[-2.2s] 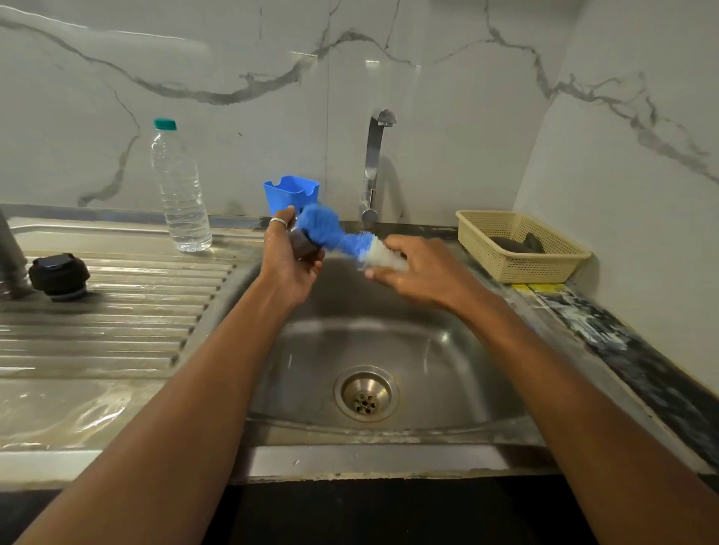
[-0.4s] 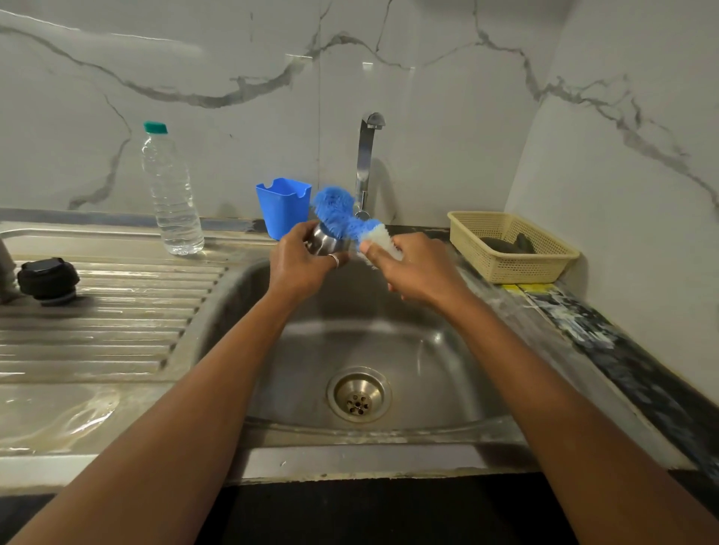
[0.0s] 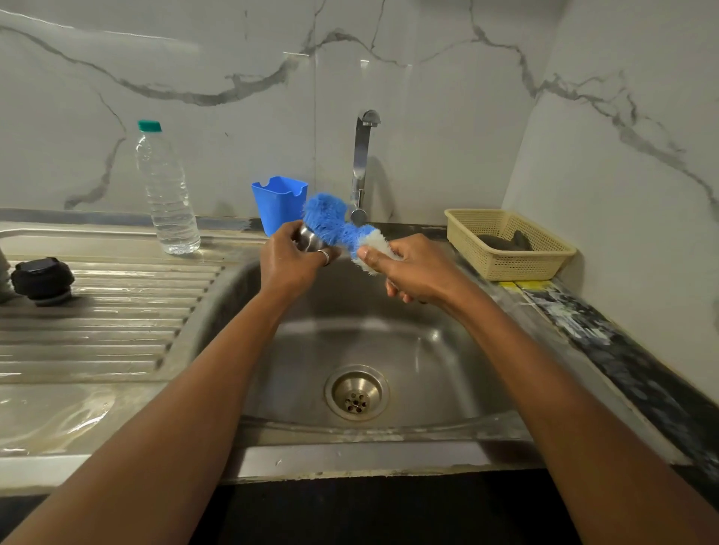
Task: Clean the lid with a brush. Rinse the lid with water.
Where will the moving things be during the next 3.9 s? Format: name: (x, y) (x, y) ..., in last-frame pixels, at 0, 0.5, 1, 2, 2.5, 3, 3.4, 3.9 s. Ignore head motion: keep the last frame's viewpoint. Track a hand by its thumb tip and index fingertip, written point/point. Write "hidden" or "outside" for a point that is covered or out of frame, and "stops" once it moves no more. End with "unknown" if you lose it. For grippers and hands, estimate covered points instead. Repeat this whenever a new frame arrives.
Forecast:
blue and white bottle brush: (380, 252) (379, 254) (378, 255) (390, 261) (328, 140) (292, 141) (296, 163) (304, 156)
steel thermos lid: (312, 238) (310, 242) (312, 243) (317, 256) (303, 250) (295, 246) (303, 249) (327, 256)
left hand: (338, 249)/(315, 233) (338, 255)/(314, 244) (335, 256)/(313, 236) (333, 268)/(312, 257) (325, 259)/(299, 246) (318, 256)/(290, 244) (323, 260)/(297, 246) (350, 266)/(325, 244)
right hand: (362, 243)/(377, 272) (362, 247)/(379, 276) (362, 251)/(383, 280) (375, 263)/(393, 266) (328, 141)/(315, 112) (288, 136)/(286, 141) (291, 166)/(284, 153) (350, 209)/(368, 210)

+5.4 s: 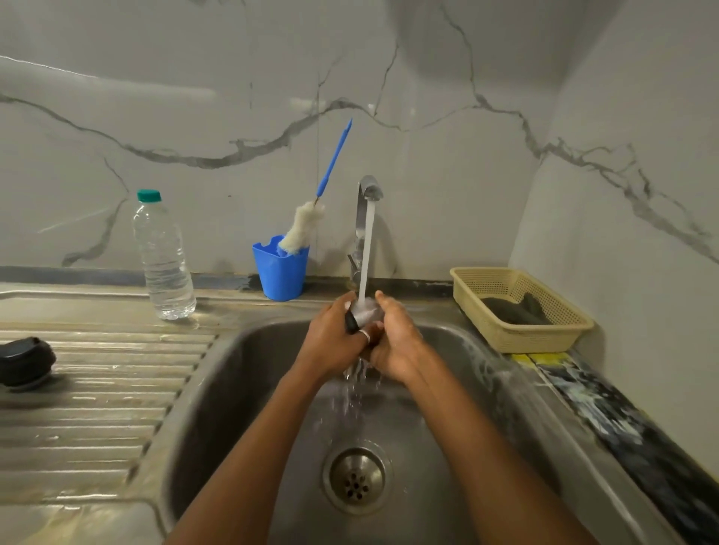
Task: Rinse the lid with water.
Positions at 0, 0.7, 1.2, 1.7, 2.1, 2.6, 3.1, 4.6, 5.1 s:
steel thermos lid: (363, 316) (352, 316) (352, 331) (346, 339) (351, 338) (354, 351) (353, 356) (352, 332) (359, 330)
left hand: (381, 326)/(363, 299) (339, 295)/(363, 331) (348, 305)/(362, 333) (331, 305)/(351, 334) (341, 315)/(355, 333) (315, 305)/(317, 341) (328, 319)/(328, 333) (342, 316)/(352, 341) (332, 335)/(330, 338)
right hand: (370, 295)/(350, 310) (336, 302)/(349, 291) (351, 305)/(350, 327) (345, 308)/(336, 331) (346, 307)/(338, 329) (346, 367)/(353, 364) (349, 367)/(351, 364) (343, 316)/(344, 336) (356, 353)/(349, 362)

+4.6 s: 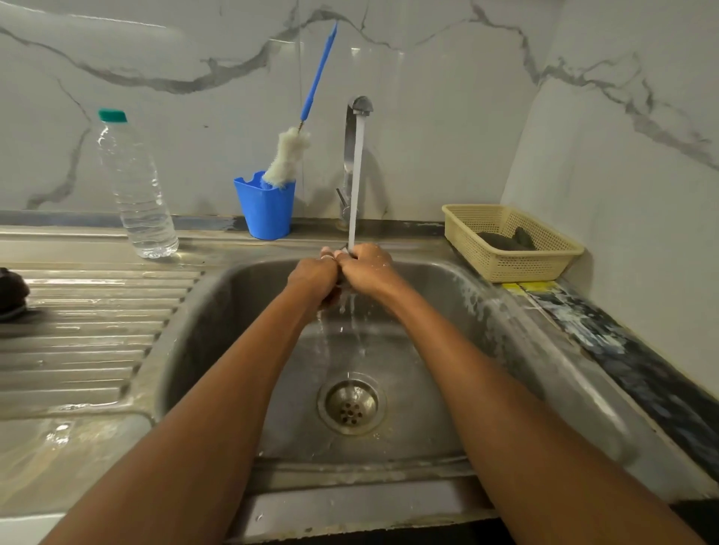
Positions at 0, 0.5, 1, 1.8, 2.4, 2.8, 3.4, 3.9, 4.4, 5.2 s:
steel thermos lid: (343, 265) (350, 262) (342, 279) (349, 271) (352, 277) (333, 278) (345, 287) (348, 274) (357, 307) (375, 328)
left hand: (332, 251)/(343, 277) (322, 270)/(320, 275) (311, 260)/(316, 272) (341, 273)/(350, 276) (339, 251)/(350, 281) (318, 268)/(327, 290) (314, 173)/(348, 194) (340, 219)/(349, 251) (332, 300)/(345, 306) (321, 353)/(331, 339)
right hand: (334, 248)/(335, 269) (347, 286)/(341, 294) (340, 294)/(341, 290) (344, 259)/(341, 271) (342, 252)/(337, 262) (327, 287)/(329, 295) (348, 298)/(342, 292) (357, 257)/(346, 262) (332, 271)/(341, 293) (356, 310)/(368, 315)

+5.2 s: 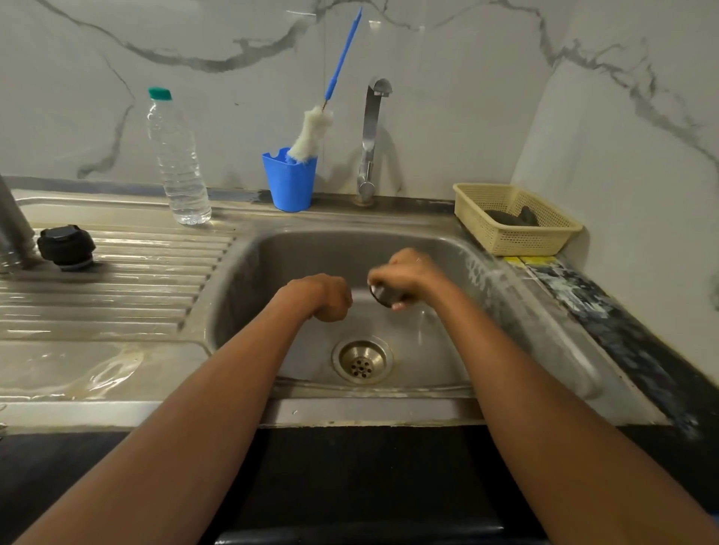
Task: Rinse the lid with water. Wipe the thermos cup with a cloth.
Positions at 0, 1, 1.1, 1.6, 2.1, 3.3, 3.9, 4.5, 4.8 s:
steel thermos lid: (386, 292) (384, 250) (386, 306) (374, 299) (228, 234) (132, 251) stops
olive green cloth: (513, 217) (513, 217) (513, 217) (513, 217) (513, 217) (513, 217) (510, 219) (507, 221) (531, 174)
left hand: (338, 311)/(346, 301) (345, 314)/(346, 306) (347, 317)/(349, 308) (347, 309)/(348, 299) (161, 275)/(166, 269) (148, 258)/(151, 254) (455, 209)/(452, 197) (498, 197)/(499, 189) (510, 169)/(480, 169)
right hand: (370, 274)/(380, 280) (369, 245)/(385, 252) (367, 288)/(381, 296) (356, 286)/(369, 294) (214, 246)/(226, 212) (201, 239)/(215, 234) (494, 194)/(489, 209) (512, 216)/(522, 210) (542, 157)/(534, 161)

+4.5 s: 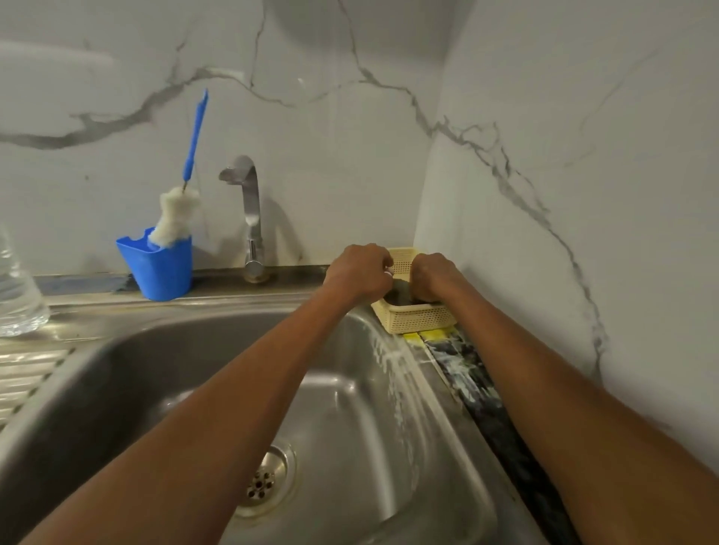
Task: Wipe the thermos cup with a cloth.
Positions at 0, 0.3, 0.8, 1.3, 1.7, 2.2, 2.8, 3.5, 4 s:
olive green cloth: (404, 293) (411, 253) (318, 315) (199, 432) (201, 429) (205, 463) (208, 403) (152, 406) outside
left hand: (387, 273)/(390, 262) (389, 251)/(365, 246) (304, 349)/(309, 301) (191, 346)/(209, 367) (137, 362)/(180, 375) (197, 413)/(204, 285) (215, 344)/(206, 363) (98, 361)/(114, 365) outside
right hand: (408, 286)/(417, 280) (419, 236)/(414, 238) (353, 282)/(352, 284) (217, 415)/(225, 410) (215, 343)/(216, 366) (178, 390)/(178, 387) (261, 366)/(234, 374) (200, 364)/(140, 364) outside

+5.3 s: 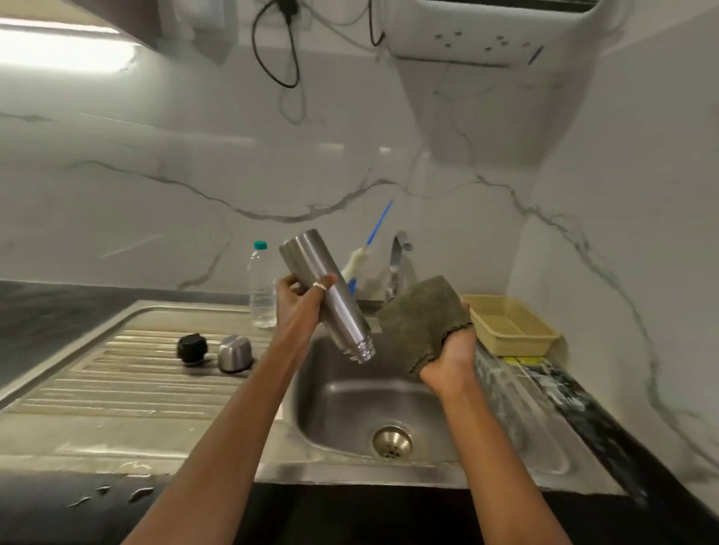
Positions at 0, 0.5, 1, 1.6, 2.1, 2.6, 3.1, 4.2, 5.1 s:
olive green cloth: (422, 323) (403, 381) (430, 372) (383, 351) (383, 356) (386, 352) (391, 352) (378, 367) (390, 338)
steel thermos body: (328, 296) (380, 325) (426, 337) (380, 329) (390, 329) (392, 334) (393, 331) (382, 338) (394, 348)
left hand: (331, 277)/(309, 276) (389, 334)/(357, 319) (405, 330)/(402, 341) (369, 315)/(397, 328) (380, 322)/(402, 332) (379, 322)/(403, 335) (377, 318)/(405, 332) (368, 315)/(392, 330) (380, 334)/(400, 343)
right hand: (459, 300)/(418, 295) (436, 350)/(401, 363) (431, 308)/(440, 321) (384, 336)/(379, 316) (380, 338)/(390, 309) (389, 329)/(405, 305) (393, 329)/(411, 306) (377, 348)/(394, 320) (380, 327)/(391, 299)

